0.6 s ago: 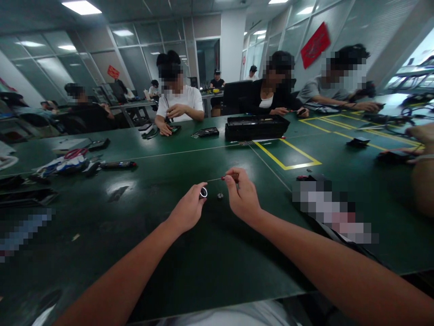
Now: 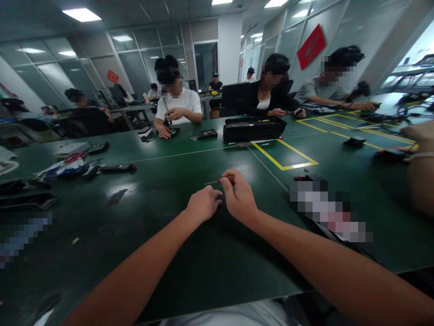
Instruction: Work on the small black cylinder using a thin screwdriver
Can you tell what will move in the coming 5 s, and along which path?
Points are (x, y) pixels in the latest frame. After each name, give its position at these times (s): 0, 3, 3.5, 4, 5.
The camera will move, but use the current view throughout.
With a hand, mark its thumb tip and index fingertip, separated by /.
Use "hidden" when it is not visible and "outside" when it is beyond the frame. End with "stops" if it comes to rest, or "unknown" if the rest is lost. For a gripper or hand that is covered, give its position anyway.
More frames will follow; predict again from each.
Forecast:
small black cylinder with silver rim: hidden hidden hidden (63, 221) (200, 192)
thin red-handled screwdriver: (218, 182) (211, 189) (211, 189) (211, 190) (216, 187)
right hand: (224, 180)/(222, 178) (215, 185)/(213, 185) (215, 185)/(213, 186) (215, 185)/(213, 185) (220, 183)/(218, 181)

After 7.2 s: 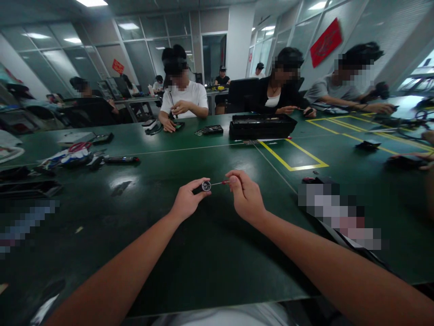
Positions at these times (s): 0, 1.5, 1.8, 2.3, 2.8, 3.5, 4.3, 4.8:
right hand: (231, 177)/(225, 178) (224, 182)/(221, 179) (225, 179)/(221, 183) (225, 180)/(220, 178) (227, 181)/(225, 176) (234, 170)/(231, 173) (222, 178)/(234, 192) (222, 182)/(223, 181)

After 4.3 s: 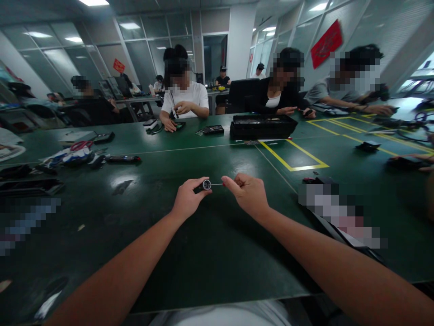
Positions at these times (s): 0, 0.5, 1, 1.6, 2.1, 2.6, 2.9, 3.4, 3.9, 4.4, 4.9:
right hand: (224, 178)/(235, 192) (224, 181)/(224, 180) (231, 176)/(226, 171) (236, 169)/(233, 172) (235, 171)/(233, 173) (227, 175)/(230, 181) (228, 177)/(224, 177) (230, 175)/(225, 175) (235, 168)/(232, 173) (232, 172)/(229, 175) (223, 179)/(233, 192)

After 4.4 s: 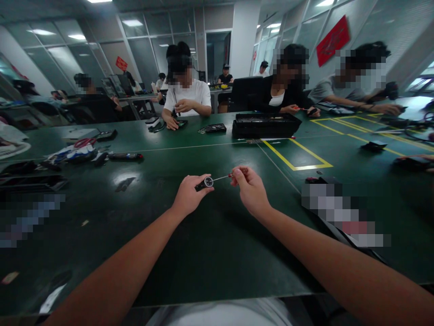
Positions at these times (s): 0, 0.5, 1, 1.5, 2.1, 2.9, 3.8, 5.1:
right hand: (235, 170)/(231, 173) (225, 177)/(236, 190) (224, 180)/(223, 179) (228, 179)/(221, 173) (226, 181)/(222, 175) (227, 178)/(222, 178) (227, 181)/(225, 176) (230, 174)/(226, 179)

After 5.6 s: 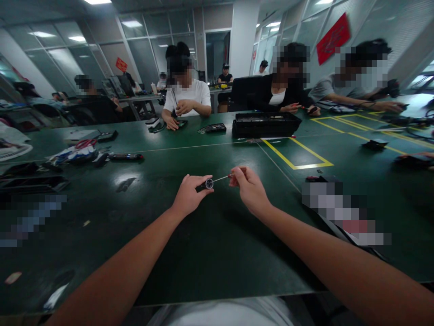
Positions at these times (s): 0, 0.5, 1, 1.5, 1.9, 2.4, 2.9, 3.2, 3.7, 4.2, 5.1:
right hand: (235, 168)/(232, 172) (236, 169)/(233, 173) (228, 177)/(228, 178) (230, 175)/(228, 173) (240, 166)/(236, 171) (226, 176)/(235, 186) (230, 175)/(226, 178) (233, 173)/(230, 171) (237, 168)/(233, 171) (231, 169)/(232, 176) (230, 174)/(227, 173)

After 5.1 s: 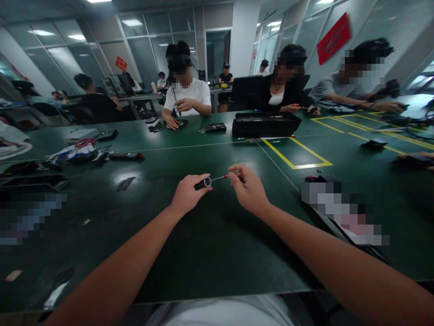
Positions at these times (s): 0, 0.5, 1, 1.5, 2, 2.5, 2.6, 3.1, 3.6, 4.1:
right hand: (229, 173)/(227, 172) (229, 172)/(229, 172) (235, 167)/(233, 171) (228, 172)/(235, 185) (229, 173)/(225, 171) (231, 174)/(226, 172) (230, 174)/(228, 171) (239, 165)/(235, 171) (234, 168)/(230, 172) (228, 174)/(225, 176)

